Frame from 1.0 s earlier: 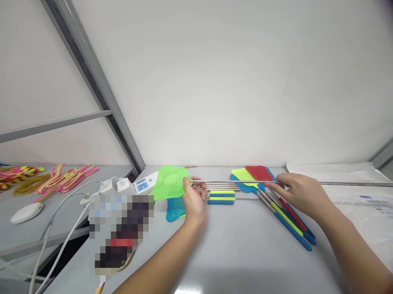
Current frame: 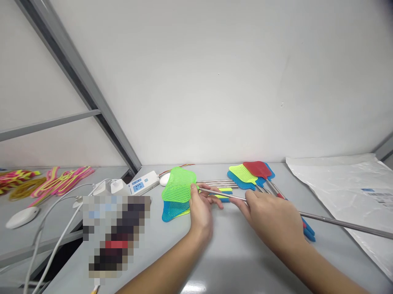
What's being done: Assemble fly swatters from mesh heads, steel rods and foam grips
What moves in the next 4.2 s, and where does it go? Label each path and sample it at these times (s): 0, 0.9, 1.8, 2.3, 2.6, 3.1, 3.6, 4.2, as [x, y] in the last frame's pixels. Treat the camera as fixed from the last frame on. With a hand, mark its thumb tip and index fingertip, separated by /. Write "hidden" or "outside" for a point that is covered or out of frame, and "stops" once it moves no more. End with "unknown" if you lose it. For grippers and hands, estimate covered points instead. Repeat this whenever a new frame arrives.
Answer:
green fly swatter: [181, 185] [147, 177] [137, 173] [158, 171] [164, 170] [169, 174] [172, 176] [192, 177]
left hand: [196, 183]/[207, 187] [163, 173]/[174, 178] [152, 171]/[163, 173] [177, 174]/[191, 179] [168, 172]/[182, 169] [174, 173]/[187, 169] [178, 177]/[193, 175] [201, 182]/[217, 182]
right hand: [235, 199]/[255, 210] [249, 193]/[256, 198] [245, 194]/[256, 201] [241, 198]/[252, 205] [244, 196]/[253, 203] [251, 192]/[259, 200] [253, 193]/[261, 200] [233, 200]/[239, 217]

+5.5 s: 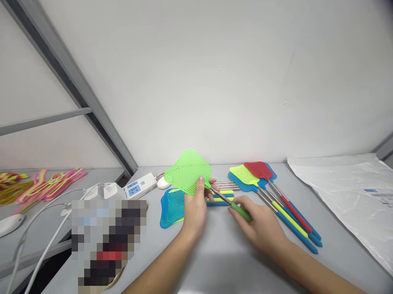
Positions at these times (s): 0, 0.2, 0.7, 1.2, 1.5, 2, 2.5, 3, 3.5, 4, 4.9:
green fly swatter: [189, 172] [192, 172] [238, 162] [252, 169] [256, 169] stops
blue mesh swatter head: [174, 207] [174, 207] [174, 207] [174, 207] [174, 207] [174, 207] [174, 207] [174, 207] [165, 206] [169, 219] [191, 269]
telescopic steel rod: hidden hidden hidden hidden hidden hidden hidden [214, 184] [212, 184] [209, 175] [248, 189]
left hand: [203, 178]/[214, 182] [217, 184]/[225, 187] [246, 216]/[252, 220] [245, 218]/[249, 220] [246, 219]/[250, 221] [247, 219]/[251, 222] [209, 190]/[210, 188] [200, 196]/[199, 196] [201, 197]/[199, 198] [198, 200]/[195, 194] [226, 206]/[226, 211]
right hand: [233, 211]/[233, 210] [235, 209]/[234, 208] [270, 186]/[273, 192] [284, 195]/[285, 198] [269, 191]/[282, 188] [266, 193]/[273, 182] [260, 193]/[268, 179] [231, 185]/[229, 189] [217, 183]/[218, 185] [217, 176]/[218, 178] [243, 193]/[244, 210]

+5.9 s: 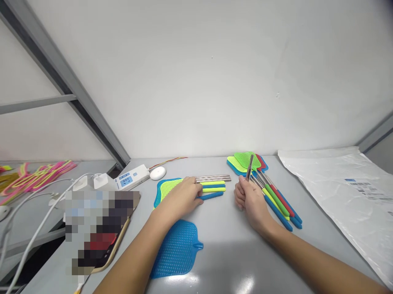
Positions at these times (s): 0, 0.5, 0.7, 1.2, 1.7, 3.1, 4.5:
telescopic steel rod: [249, 174] [249, 173] [253, 171] [271, 167] [268, 168] [256, 174] [201, 171]
blue foam grip: [211, 196] [231, 207] [237, 215] [240, 210] [242, 205] [236, 201] [220, 197]
left hand: [202, 200]/[201, 198] [230, 194]/[227, 198] [233, 198]/[230, 203] [234, 185]/[237, 190] [254, 204]/[253, 208] [247, 199]/[244, 191] [200, 168]/[209, 176]
right hand: [241, 177]/[246, 194] [241, 179]/[245, 195] [244, 177]/[247, 194] [259, 169]/[260, 187] [262, 161]/[262, 176] [243, 180]/[240, 190] [218, 202]/[219, 209]

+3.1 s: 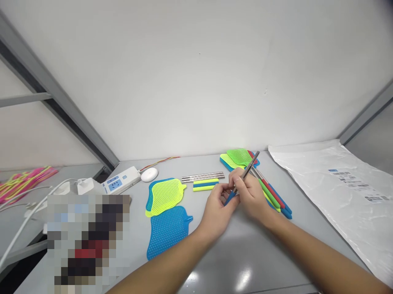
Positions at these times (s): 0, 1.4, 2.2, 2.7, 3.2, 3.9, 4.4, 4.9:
telescopic steel rod: [247, 170] [192, 170] [198, 171] [201, 175] [205, 176] [215, 179] [209, 176] [209, 185]
blue foam grip: [229, 198] [213, 195] [213, 192] [211, 199] [212, 199] hidden hidden [225, 199]
left hand: [240, 196]/[236, 188] [191, 167]/[201, 175] [202, 171]/[212, 183] [200, 171]/[210, 178] [207, 173]/[213, 187] [215, 178]/[219, 192] [212, 180]/[219, 187] [176, 159]/[183, 166]
right hand: [235, 177]/[233, 187] [211, 201]/[213, 208] [212, 196]/[219, 211] [206, 205]/[204, 205] [207, 204]/[205, 208] [210, 205]/[202, 188] [213, 200]/[204, 187] [213, 199]/[217, 201]

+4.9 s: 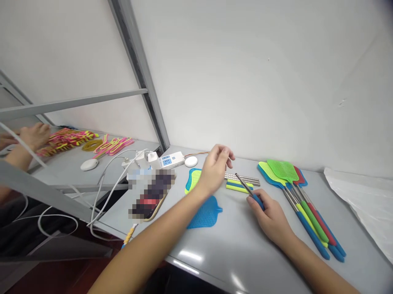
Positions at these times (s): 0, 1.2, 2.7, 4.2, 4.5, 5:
blue mesh swatter head: [204, 213] [232, 218] [227, 222] [230, 229] stops
telescopic steel rod: [244, 185] [259, 164] [256, 198] stops
blue foam grip: [259, 203] [271, 183] [291, 197] [281, 183] [286, 183] [282, 183]
left hand: [227, 152]/[231, 159] [261, 194]/[255, 196] [257, 216]/[248, 189] [265, 229]/[255, 194] [264, 227]/[254, 192] [263, 231]/[255, 191]
right hand: [247, 198]/[249, 202] [269, 187]/[267, 177] [285, 198]/[286, 198] [281, 175]/[275, 183] [285, 176]/[278, 183] [283, 176]/[274, 184]

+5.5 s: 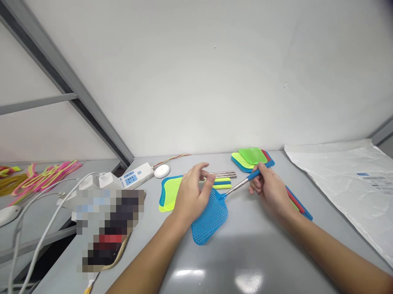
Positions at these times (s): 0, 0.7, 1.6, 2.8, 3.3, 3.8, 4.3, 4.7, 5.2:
blue mesh swatter head: [209, 216] [211, 184] [207, 184] [200, 163] [212, 167] [192, 155] [198, 151] [172, 142] [185, 139]
telescopic steel rod: [238, 186] [246, 173] [243, 175] [225, 193] [234, 203] [221, 195] [225, 194] [213, 189] [220, 185]
blue foam grip: [260, 170] [277, 166] [272, 168] [246, 221] [255, 234] [256, 244] [257, 242] [256, 240] [259, 241]
left hand: [213, 176]/[210, 166] [211, 172]/[214, 172] [214, 175]/[214, 173] [220, 178]/[228, 187] [227, 185]/[238, 188] [209, 172]/[217, 180] [222, 182]/[231, 191] [199, 168]/[208, 173] [228, 188]/[239, 195]
right hand: [259, 162]/[256, 172] [273, 160]/[270, 167] [269, 162]/[263, 169] [225, 195]/[226, 211] [227, 191]/[234, 216] [224, 200]/[237, 227] [226, 196]/[238, 223] [221, 202]/[236, 224] [226, 198]/[239, 222]

